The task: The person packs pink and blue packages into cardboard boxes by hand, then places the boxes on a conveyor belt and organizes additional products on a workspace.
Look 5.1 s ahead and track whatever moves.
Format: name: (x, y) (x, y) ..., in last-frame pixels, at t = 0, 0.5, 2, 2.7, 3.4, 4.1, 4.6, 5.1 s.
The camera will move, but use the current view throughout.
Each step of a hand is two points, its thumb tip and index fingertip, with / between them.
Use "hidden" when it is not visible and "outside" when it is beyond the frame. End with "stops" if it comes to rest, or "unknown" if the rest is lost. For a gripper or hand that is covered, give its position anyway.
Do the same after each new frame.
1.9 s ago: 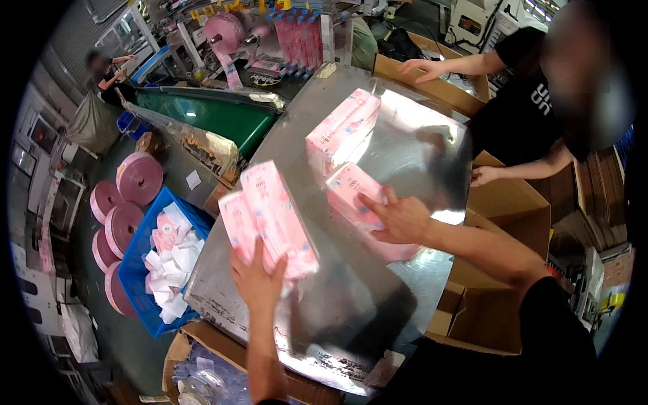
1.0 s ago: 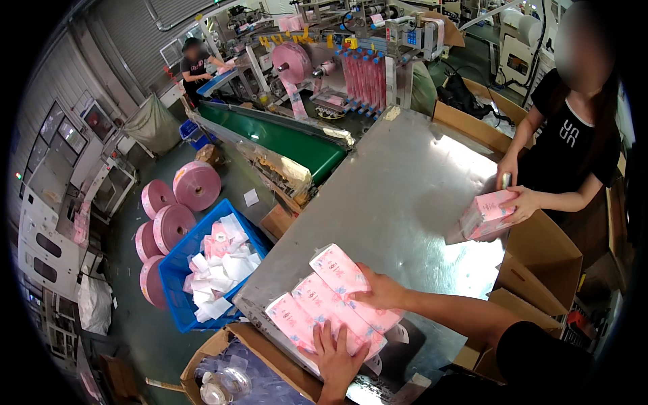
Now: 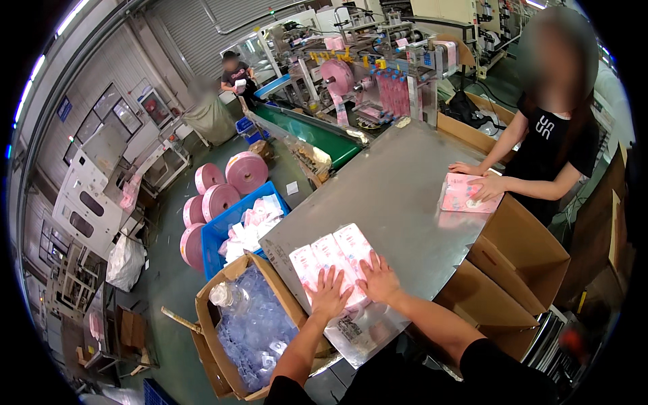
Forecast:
pink tissue pack: (470, 193) (470, 193) (470, 193) (470, 193) (470, 193) (470, 193) (470, 193) (398, 252)
right hand: (360, 281)/(364, 261) (356, 274)/(362, 253) (363, 274)/(368, 252) (363, 274)/(367, 253) (359, 274)/(365, 255) (355, 274)/(361, 253) (357, 274)/(361, 253) (403, 266)/(419, 255)

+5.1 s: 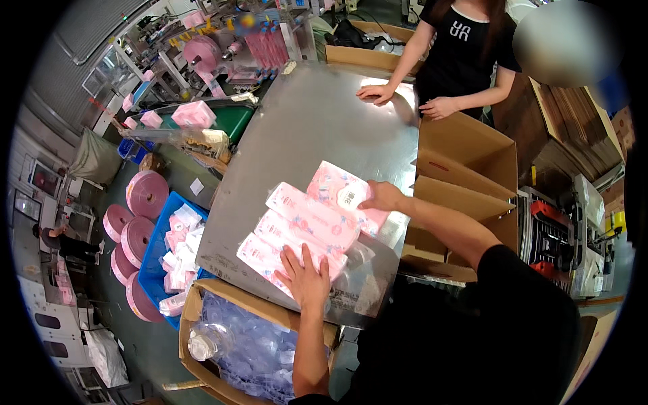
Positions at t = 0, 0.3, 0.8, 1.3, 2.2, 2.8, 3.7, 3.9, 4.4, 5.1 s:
pink tissue pack: (270, 265) (270, 265) (267, 283) (266, 275) (266, 292) (262, 269) (441, 231) (448, 223) (416, 225) (411, 230)
pink tissue pack: (297, 243) (297, 243) (290, 263) (289, 259) (288, 271) (291, 256) (459, 233) (463, 226) (431, 253) (428, 247)
pink tissue pack: (313, 217) (313, 217) (313, 217) (313, 217) (313, 217) (319, 227) (473, 231) (476, 225) (466, 236) (438, 237)
pink tissue pack: (346, 196) (334, 190) (319, 206) (321, 204) (321, 204) (345, 213) (483, 228) (485, 224) (472, 246) (465, 251)
pink tissue pack: (194, 115) (194, 115) (194, 115) (278, 121) (331, 173) (369, 188) (509, 232) (510, 226) (491, 246) (481, 247)
left hand: (324, 260)/(302, 247) (326, 261)/(304, 246) (293, 280)/(261, 274) (290, 278)/(257, 269) (267, 289)/(251, 290) (256, 277)/(254, 269) (422, 244)/(419, 209) (443, 252)/(452, 214) (419, 273)/(432, 239) (432, 226)/(426, 223)
right hand: (361, 208)/(370, 190) (355, 191)/(351, 168) (330, 218)/(328, 203) (301, 139)/(290, 126) (338, 194)/(336, 170) (369, 182)/(362, 177) (496, 264)/(510, 237) (503, 259)/(513, 233) (456, 275)/(458, 246) (459, 233)/(453, 220)

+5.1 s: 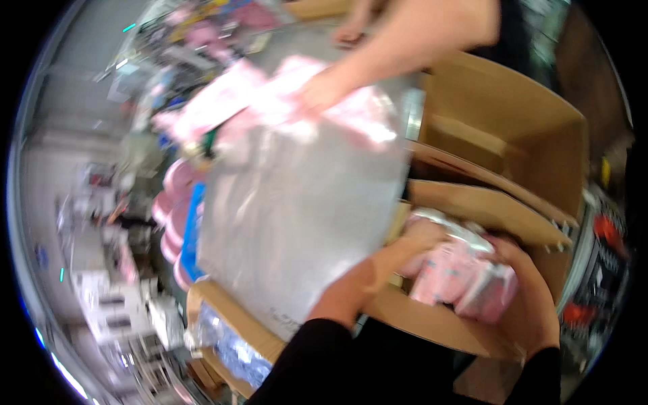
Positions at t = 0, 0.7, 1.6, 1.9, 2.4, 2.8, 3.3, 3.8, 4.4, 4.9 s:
pink tissue pack: (413, 248) (418, 245) (395, 278) (395, 278) (395, 278) (395, 278) (395, 278) (395, 278) hidden hidden
pink tissue pack: (432, 274) (439, 259) (425, 282) (425, 282) (425, 282) (425, 282) (425, 282) (425, 282) hidden hidden
pink tissue pack: (437, 273) (457, 274) (449, 290) (449, 290) (449, 290) (449, 290) (449, 290) (449, 290) hidden hidden
pink tissue pack: (480, 289) (479, 286) (465, 295) (465, 295) (465, 295) (465, 295) (465, 295) (465, 295) (465, 295) hidden
pink tissue pack: (500, 294) (502, 285) (486, 317) (486, 317) (486, 317) (486, 317) (486, 317) (486, 317) hidden hidden
pink tissue pack: hidden hidden hidden hidden hidden hidden (171, 175) (171, 175) (195, 255) (191, 255)
pink tissue pack: hidden hidden hidden hidden hidden (192, 126) (192, 126) (192, 126) (192, 126) (258, 133)
clear plastic hook: hidden hidden hidden (264, 361) (214, 366) (271, 326) (459, 288) hidden hidden hidden
clear plastic hook: hidden hidden hidden hidden (222, 370) (337, 344) (488, 291) hidden hidden hidden
left hand: (443, 246)/(439, 238) (441, 277)/(442, 248) (289, 349)/(271, 345) (261, 357)/(260, 352) (213, 369)/(212, 360) (267, 339)/(265, 316) (466, 291)/(463, 271) (292, 284)/(300, 275) (268, 284)/(252, 279) (210, 252)/(202, 245)
right hand: (479, 262)/(481, 235) (475, 258)/(478, 237) (481, 283)/(482, 263) (315, 347)/(301, 331) (218, 375)/(215, 362) (329, 342)/(333, 321) (496, 285)/(494, 278) (319, 249)/(319, 241) (251, 244)/(254, 229) (273, 122)/(253, 103)

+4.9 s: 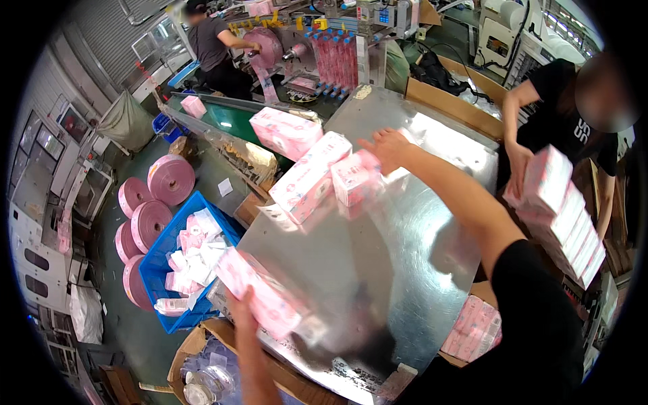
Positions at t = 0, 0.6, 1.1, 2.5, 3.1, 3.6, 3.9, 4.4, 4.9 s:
pink tissue pack: (261, 292) (297, 219) (315, 340) (307, 336) (448, 348) (538, 330) (522, 313) (507, 316) (507, 337)
pink tissue pack: (310, 175) (310, 175) (332, 321) (321, 325) (408, 334) (486, 325) (489, 319) (466, 330) (476, 335)
pink tissue pack: (355, 176) (406, 185) (358, 292) (347, 302) (441, 325) (513, 334) (533, 330) (513, 330) (538, 345)
pink tissue pack: (287, 133) (287, 133) (287, 133) (287, 133) (439, 314) (507, 340) (529, 337) (500, 341) (516, 346)
pink tissue pack: (193, 106) (193, 106) (193, 106) (193, 106) (493, 299) (533, 350) (553, 338) (516, 345) (515, 348)
brown cardboard box: (471, 329) (471, 329) (471, 329) (471, 329) (471, 329) (471, 329) (471, 329) (471, 329) (483, 341)
left hand: (254, 287)/(235, 273) (311, 209)/(312, 190) (307, 344)/(275, 329) (290, 347)/(282, 333) (330, 347)/(307, 320) (445, 348)/(447, 316) (468, 334)/(485, 314) (470, 319)/(477, 299) (466, 341)/(463, 317)
right hand: (389, 176)/(370, 146) (398, 171)/(429, 157) (353, 273)/(352, 232) (417, 235)/(415, 219) (516, 317)/(505, 296) (509, 372)/(525, 353) (512, 357)/(531, 341) (501, 325)/(509, 311) (531, 353)/(532, 354)

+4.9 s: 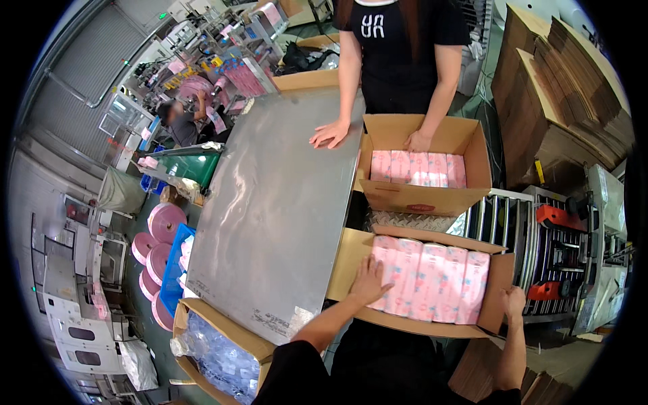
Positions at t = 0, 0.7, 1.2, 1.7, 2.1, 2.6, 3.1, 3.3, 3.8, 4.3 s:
brown cardboard box: (425, 283) (457, 290) (452, 281) (437, 284) (465, 269) (513, 247) (548, 249) (558, 249) (558, 249) hidden
left hand: (391, 284)/(381, 260) (406, 318)/(416, 306) (411, 291)/(395, 273) (398, 259)/(390, 249) (427, 253)/(420, 243) (485, 237)/(483, 238) (534, 246)/(526, 240) (448, 298)/(448, 295) (385, 293)/(382, 296) (460, 263)/(480, 207)
right hand: (503, 292)/(507, 292) (480, 295)/(485, 301) (494, 270)/(497, 262) (470, 298)/(479, 285) (522, 259)/(522, 270) (562, 239)/(563, 228) (547, 264)/(556, 255) unknown

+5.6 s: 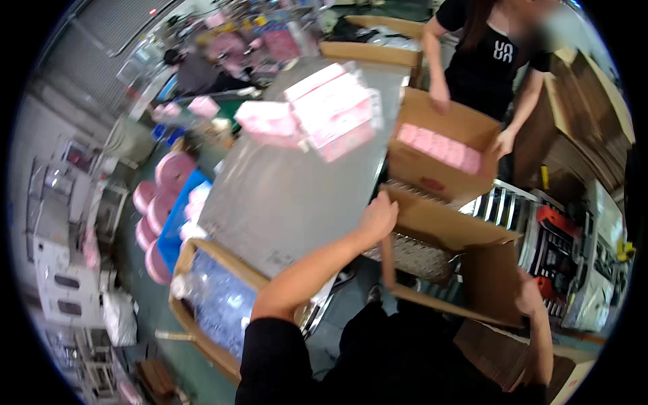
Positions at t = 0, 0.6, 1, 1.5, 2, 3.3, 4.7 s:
brown cardboard box: (454, 258) (432, 268) (447, 260) (441, 289) (435, 269) (431, 241) (433, 236)
left hand: (399, 204)/(387, 202) (367, 303)/(372, 287) (389, 263)/(372, 251) (391, 262)/(386, 263) (380, 235)/(377, 239) (392, 214)/(382, 200) (390, 208)/(379, 201)
right hand: (512, 290)/(514, 265) (465, 292)/(472, 273) (482, 237)/(482, 214) (452, 294)/(450, 276) (484, 237)/(486, 245) (487, 209)/(489, 224) (508, 200)/(509, 210)

